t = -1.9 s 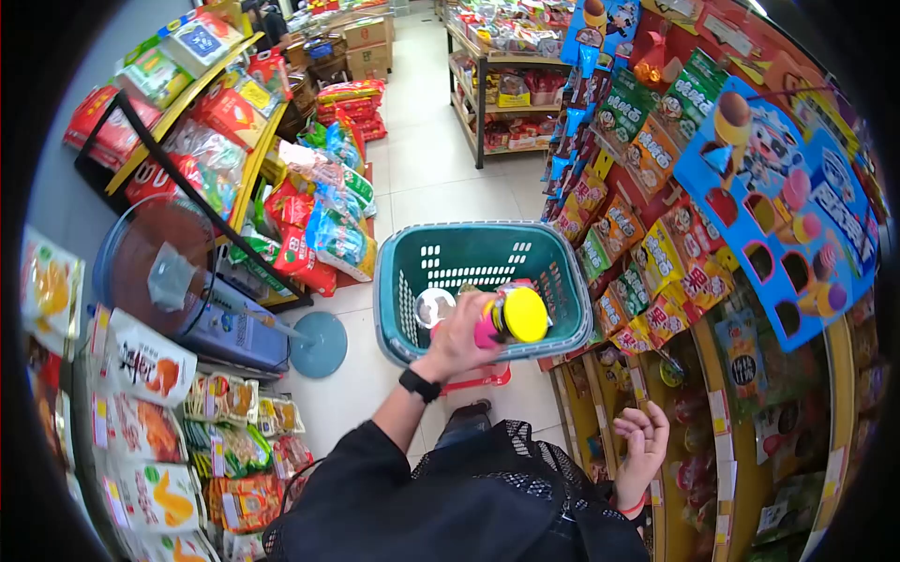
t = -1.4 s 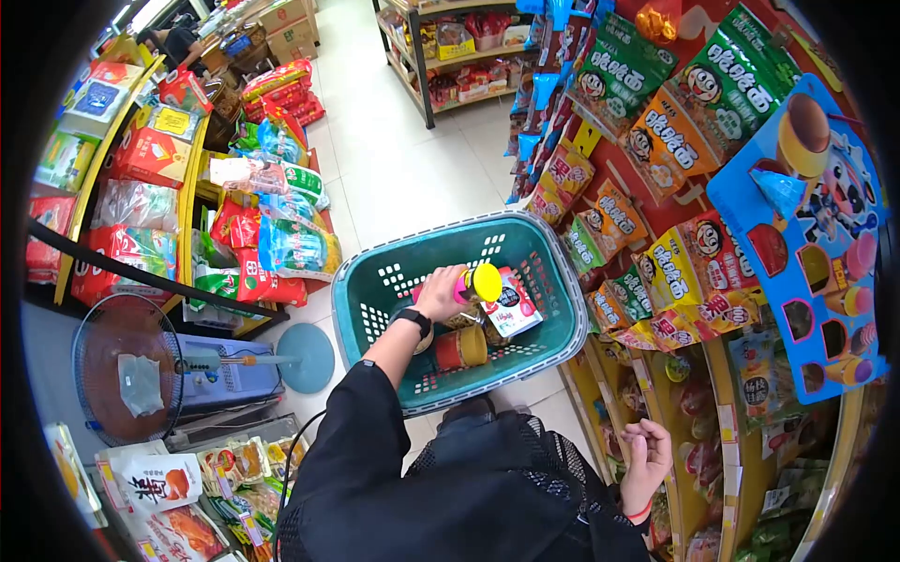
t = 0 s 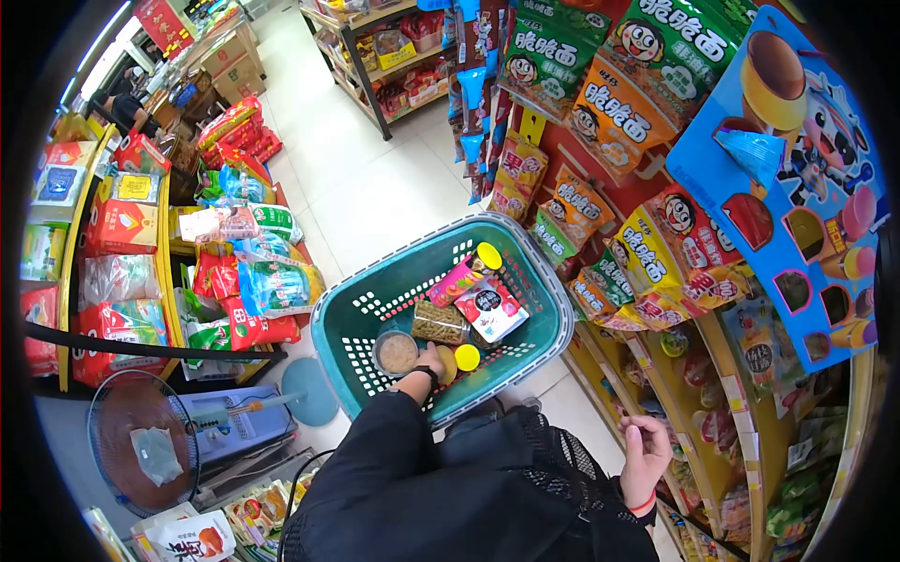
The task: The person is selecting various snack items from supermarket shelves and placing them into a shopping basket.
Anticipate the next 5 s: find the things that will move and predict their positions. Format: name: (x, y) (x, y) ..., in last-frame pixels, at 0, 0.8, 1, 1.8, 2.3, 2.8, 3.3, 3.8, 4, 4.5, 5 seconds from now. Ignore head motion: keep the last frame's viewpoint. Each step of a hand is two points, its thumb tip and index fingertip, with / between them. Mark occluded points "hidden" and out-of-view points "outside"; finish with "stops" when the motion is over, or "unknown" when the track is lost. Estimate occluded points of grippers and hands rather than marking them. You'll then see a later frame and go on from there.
jar with gold lid and red label: (442, 365) (439, 354) (459, 345) outside outside outside outside outside outside hidden hidden
left hand: (445, 365)/(435, 346) (453, 363)/(436, 335) (461, 349)/(452, 316) outside outside outside outside unknown
right hand: (631, 427)/(632, 420) (602, 432)/(602, 424) (595, 446)/(597, 437) outside outside outside outside unknown

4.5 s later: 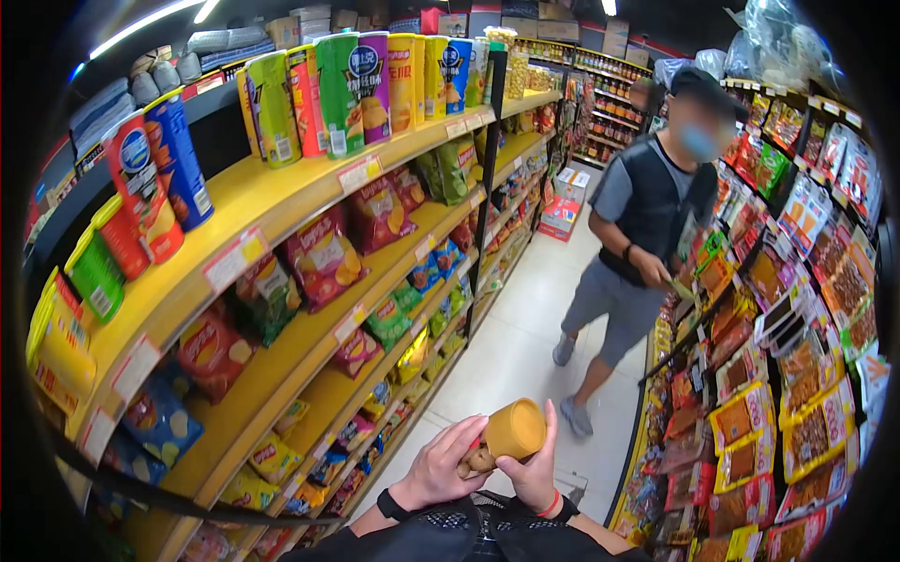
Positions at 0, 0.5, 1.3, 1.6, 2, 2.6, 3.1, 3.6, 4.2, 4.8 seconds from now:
jar with gold lid and red label: (502, 438) (499, 283) (509, 210) (539, 202) (607, 190) (604, 162) (590, 136) (584, 82) (568, 77) (567, 78)
left hand: (488, 472)/(485, 420) (494, 319)/(480, 272) (492, 239)/(482, 220) (525, 224)/(517, 208) (594, 202)/(589, 191) (594, 175)/(591, 168) (573, 161)/(568, 157) (568, 152)/(561, 149) stops
right hand: (495, 462)/(549, 404) (490, 283)/(526, 260) (511, 193)/(532, 191) (542, 187)/(559, 189) (609, 178)/(621, 181) (606, 156)/(614, 159) (592, 134)/(597, 135) (582, 86)/(588, 81) (556, 77)/(560, 72) (542, 71)/(541, 71)

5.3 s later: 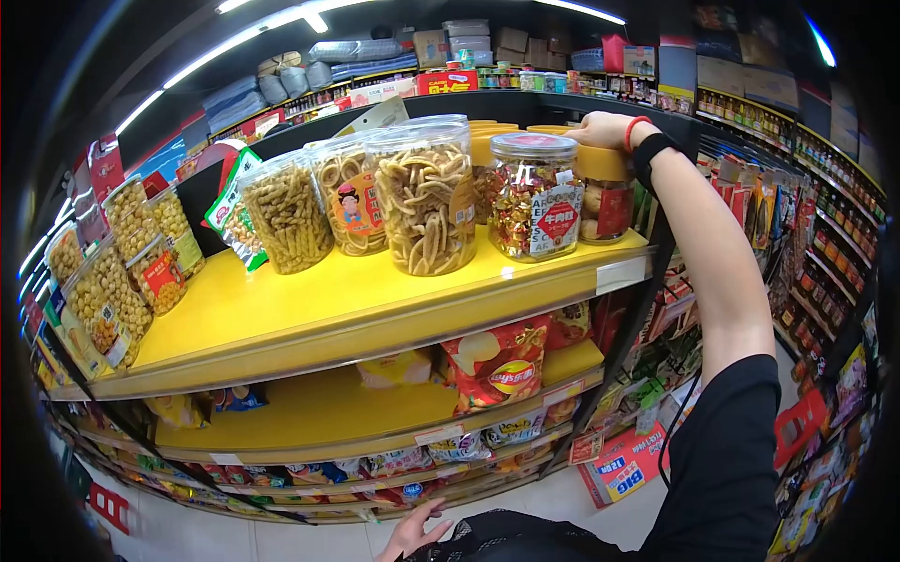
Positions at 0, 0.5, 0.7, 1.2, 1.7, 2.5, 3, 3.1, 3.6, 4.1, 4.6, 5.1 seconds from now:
clear jar of leaf-shaped crisps with yellow label: (426, 198) (426, 198) (422, 200) (418, 203) (479, 225) (275, 534) (238, 547) (237, 545) (248, 516) (257, 498) (262, 500) (258, 506)
left hand: (451, 524)/(441, 498) (457, 524)/(447, 499) (457, 524)/(448, 500) (454, 527)/(444, 502) (378, 514)/(376, 485) outside/(256, 531) outside/(218, 546) outside/(216, 545) (201, 529)/(214, 507) (225, 500)/(203, 486) (203, 503)/(211, 492) (216, 500)/(196, 493)
right hand: (561, 137)/(581, 139) (453, 119)/(471, 110) (388, 149)/(432, 116) (386, 171)/(439, 124) (608, 252)/(560, 201) (225, 517)/(226, 492) (200, 530)/(203, 521) (203, 526)/(205, 520) (227, 489)/(225, 485) (236, 486)/(235, 466) (247, 462)/(239, 484) (245, 483)/(242, 478)

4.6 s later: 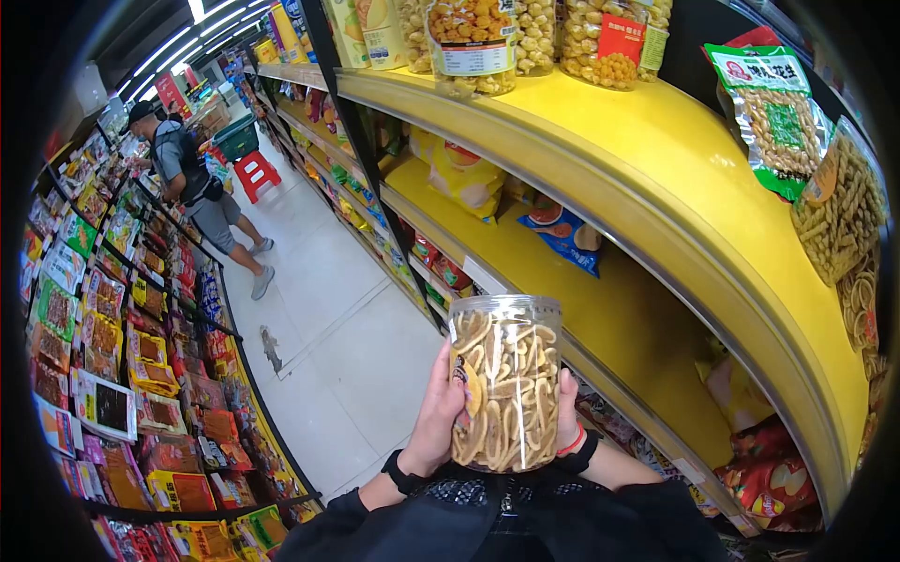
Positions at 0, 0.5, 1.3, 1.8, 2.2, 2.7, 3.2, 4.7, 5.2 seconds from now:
clear jar of leaf-shaped crisps with yellow label: (505, 384) (492, 385) (492, 384) (495, 394) (491, 395) (491, 397) (493, 395) (491, 395) (488, 401)
left hand: (458, 381)/(459, 340) (479, 387)/(438, 331) (446, 376)/(471, 361) (460, 385)/(453, 351) (475, 400)/(445, 357) (496, 429)/(442, 358) (497, 443)/(444, 353) (490, 446)/(437, 350) (486, 453)/(433, 355)
right hand: (564, 366)/(505, 356) (533, 382)/(518, 354) (547, 376)/(529, 346) (535, 388)/(515, 360) (530, 390)/(510, 362) (531, 389)/(506, 368) (532, 390)/(508, 364) (531, 392)/(510, 363) (530, 399)/(506, 366)

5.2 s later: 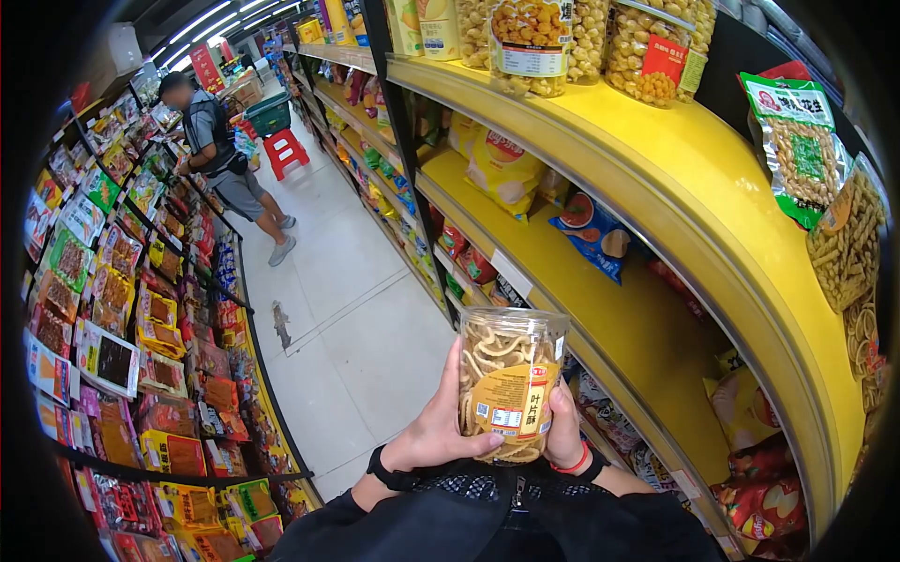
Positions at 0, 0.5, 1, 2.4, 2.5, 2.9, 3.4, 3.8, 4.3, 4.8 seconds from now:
clear jar of leaf-shaped crisps with yellow label: (509, 386) (506, 389) (505, 386) (398, 396) (398, 402) (364, 405) (452, 365) (489, 356) (475, 364) (470, 370)
left hand: (503, 437)/(461, 336) (501, 438)/(458, 340) (499, 435)/(460, 337) (358, 423)/(393, 391) (358, 434)/(392, 399) (337, 437)/(356, 382) (457, 398)/(405, 331) (488, 417)/(422, 321) (478, 422)/(417, 330) (468, 429)/(409, 337)

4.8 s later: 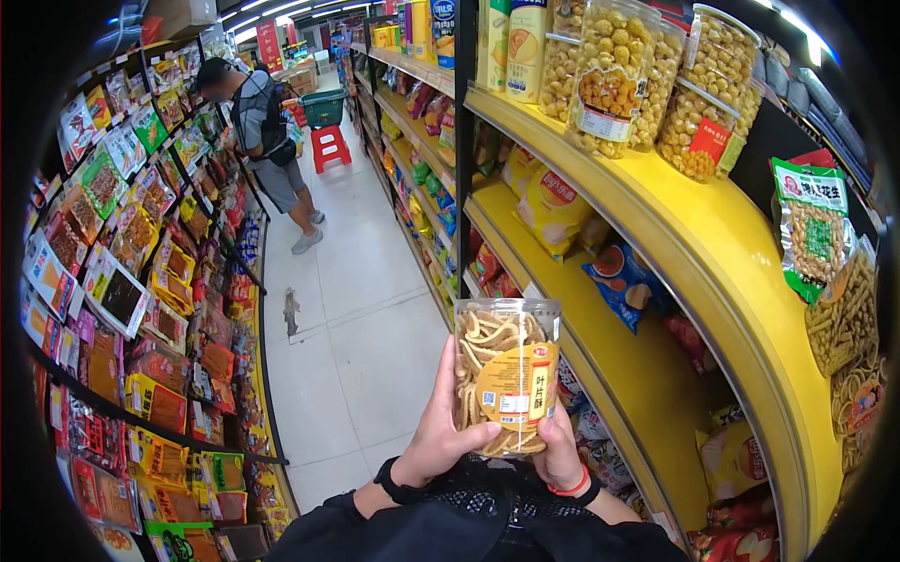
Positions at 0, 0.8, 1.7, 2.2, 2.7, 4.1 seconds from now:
right hand: (542, 421)/(527, 373) (563, 410)/(521, 385) (537, 415)/(523, 369) (536, 422)/(529, 371) (532, 425)/(532, 371) (513, 437)/(546, 369)

